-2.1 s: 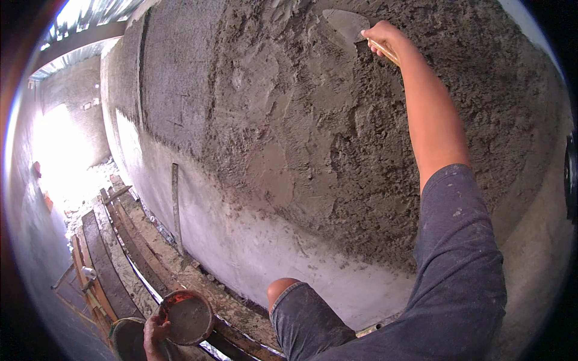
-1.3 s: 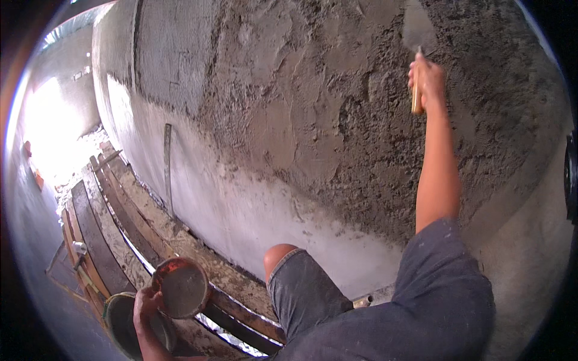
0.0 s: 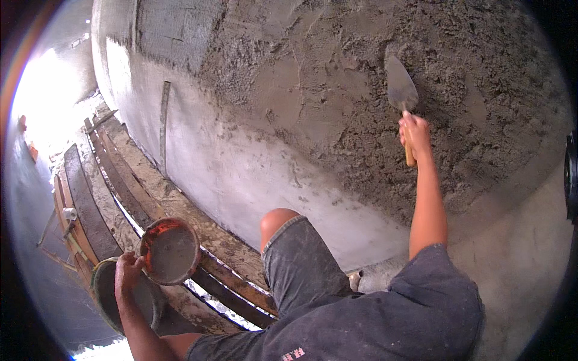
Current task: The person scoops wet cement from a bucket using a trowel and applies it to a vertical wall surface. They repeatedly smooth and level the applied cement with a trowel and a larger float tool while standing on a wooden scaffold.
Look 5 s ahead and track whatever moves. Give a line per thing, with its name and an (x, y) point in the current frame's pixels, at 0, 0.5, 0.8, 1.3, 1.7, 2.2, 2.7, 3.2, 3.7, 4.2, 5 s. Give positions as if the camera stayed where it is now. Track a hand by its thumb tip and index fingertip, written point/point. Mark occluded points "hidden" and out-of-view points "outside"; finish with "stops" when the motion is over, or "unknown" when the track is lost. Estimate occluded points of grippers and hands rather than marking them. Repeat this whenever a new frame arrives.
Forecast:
pointed trowel with wooden handle: (403, 95) (360, 118) (351, 123) (349, 120) (339, 106) (340, 92) (380, 55) (432, 57) (339, 59) (413, 35) (185, 216)
right hand: (403, 111)/(401, 125) (367, 129)/(369, 141) (361, 140)/(365, 154) (353, 135)/(358, 146) (340, 114)/(341, 126) (351, 107)/(358, 112) (389, 69)/(395, 79) (428, 71)/(423, 83) (343, 67)/(347, 80) (415, 48)/(416, 60) (210, 208)/(211, 203)

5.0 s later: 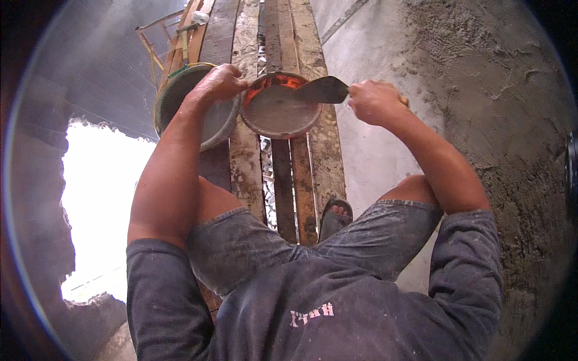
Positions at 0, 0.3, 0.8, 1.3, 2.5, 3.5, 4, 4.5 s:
pointed trowel with wooden handle: (332, 90) (307, 83) (298, 80) (327, 93) (288, 111) (321, 140) (312, 92) (304, 89)
small orange cement bucket: (281, 106) (281, 106) (279, 105) (280, 105) (298, 126) (308, 121) (305, 122) (301, 120)
left hand: (252, 86)/(240, 77) (269, 121)/(250, 132) (257, 114)/(260, 122) (260, 118)/(263, 120) (284, 146)/(281, 149) (296, 135)/(290, 132) (293, 137)/(290, 131) (293, 137)/(283, 133)
right hand: (362, 105)/(364, 103) (323, 93)/(324, 92) (317, 100)/(315, 98) (345, 108)/(342, 96) (307, 117)/(310, 114) (333, 134)/(342, 136) (328, 98)/(332, 97) (331, 96)/(332, 93)

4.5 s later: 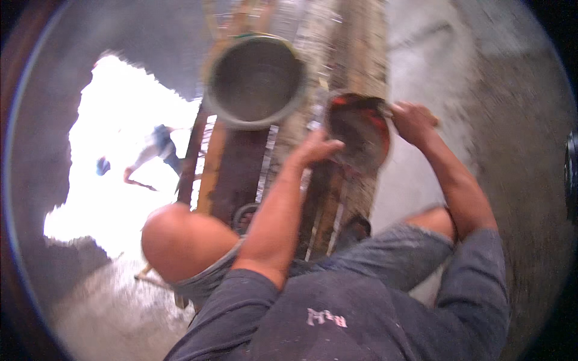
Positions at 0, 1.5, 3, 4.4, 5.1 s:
pointed trowel with wooden handle: (372, 105) (369, 134) (362, 123) (372, 132) (377, 125)
small orange cement bucket: (358, 133) (351, 135) (352, 134) (344, 139) (344, 139)
left hand: (345, 147)/(333, 138) (336, 147)/(328, 140) (339, 148)/(326, 139) (193, 39)/(184, 35) (240, 33)/(242, 32)
right hand: (396, 123)/(397, 119) (382, 139)/(382, 138) (381, 129)/(384, 127) (396, 146)/(398, 142) (395, 156)/(399, 153)

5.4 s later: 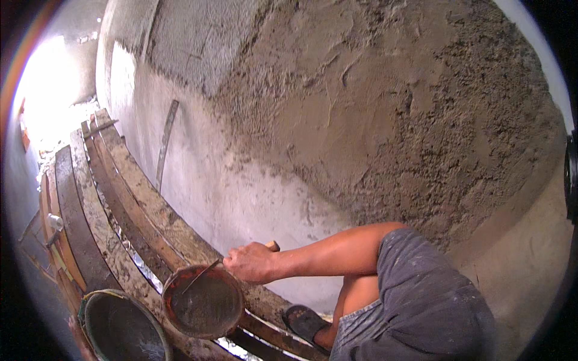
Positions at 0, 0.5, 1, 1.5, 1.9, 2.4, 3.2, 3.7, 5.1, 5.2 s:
pointed trowel with wooden handle: (206, 270) (186, 296) (201, 284) (218, 309) (212, 307) (200, 279) (289, 171) (391, 216) (456, 199) (457, 198)
rectangular plastering float: hidden hidden hidden (129, 324) (123, 332) (155, 291) (170, 229) (264, 78) outside outside
right hand: (237, 270)/(238, 263) (210, 297)/(211, 293) (213, 278)/(216, 275) (232, 301)/(241, 296) (226, 296)/(241, 294) (234, 281)/(244, 283) (306, 225)/(300, 216) (408, 242)/(408, 241) (475, 218)/(476, 225) (476, 217)/(477, 225)

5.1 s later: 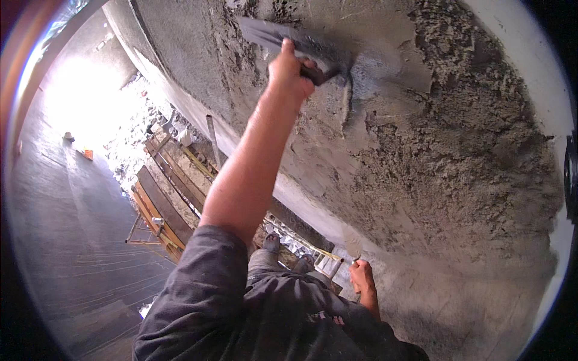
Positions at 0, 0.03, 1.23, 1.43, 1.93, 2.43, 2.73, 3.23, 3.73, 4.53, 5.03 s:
pointed trowel with wooden handle: (353, 247) (354, 247) (357, 250) (359, 248) (378, 232) (379, 159) (342, 159) (322, 157) (294, 122) outside outside
rectangular plastering float: (294, 47) (293, 40) (337, 39) (340, 25) (327, 38) (267, 117) (259, 121) (277, 120) (226, 173) (167, 225) (188, 200)
left hand: (286, 42)/(297, 50) (283, 31)/(294, 40) (324, 34)/(341, 45) (326, 16)/(345, 27) (311, 23)/(341, 22) (280, 126)/(296, 112) (299, 144)/(290, 127) (285, 137)/(280, 137) (214, 178)/(212, 190) (169, 230)/(180, 238) (181, 201)/(191, 213)
right hand: (352, 267)/(353, 270) (353, 267)/(354, 270) (358, 269)/(358, 273) (358, 267)/(359, 270) (372, 252)/(372, 256) (364, 200)/(377, 196) (331, 197)/(344, 191) (314, 192)/(326, 185) (308, 164)/(319, 155) (417, 50)/(414, 48) (354, 34)/(359, 44)

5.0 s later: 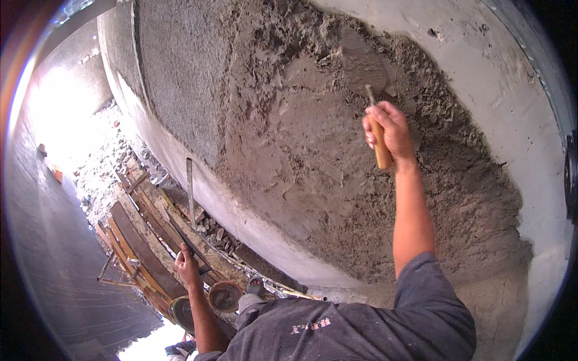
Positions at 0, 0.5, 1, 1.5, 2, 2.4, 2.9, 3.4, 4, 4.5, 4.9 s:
pointed trowel with wooden handle: (367, 74) (402, 76) (393, 108) (401, 154) (368, 188) (323, 235) (269, 269) (228, 289) (231, 293) (228, 296) (222, 296)
rectangular plastering float: (187, 244) (174, 254) (178, 246) (168, 294) (160, 299) (157, 304) (212, 343) (262, 329) (269, 330) (260, 332) (230, 327)
left hand: (181, 245)/(190, 258) (176, 258)/(185, 270) (178, 253)/(188, 261) (167, 298)/(176, 298) (170, 306)/(170, 302) (180, 302)/(174, 296) (220, 333)/(214, 330) (265, 322)/(262, 323) (269, 324)/(268, 324) (264, 327)/(262, 327) (240, 329)/(238, 325)
right hand: (372, 108)/(372, 115) (399, 114)/(400, 123) (393, 144)/(395, 149) (394, 197)/(404, 193) (365, 213)/(370, 210) (331, 260)/(335, 256) (289, 277)/(291, 271) (234, 285)/(235, 284) (237, 290)/(240, 288) stops

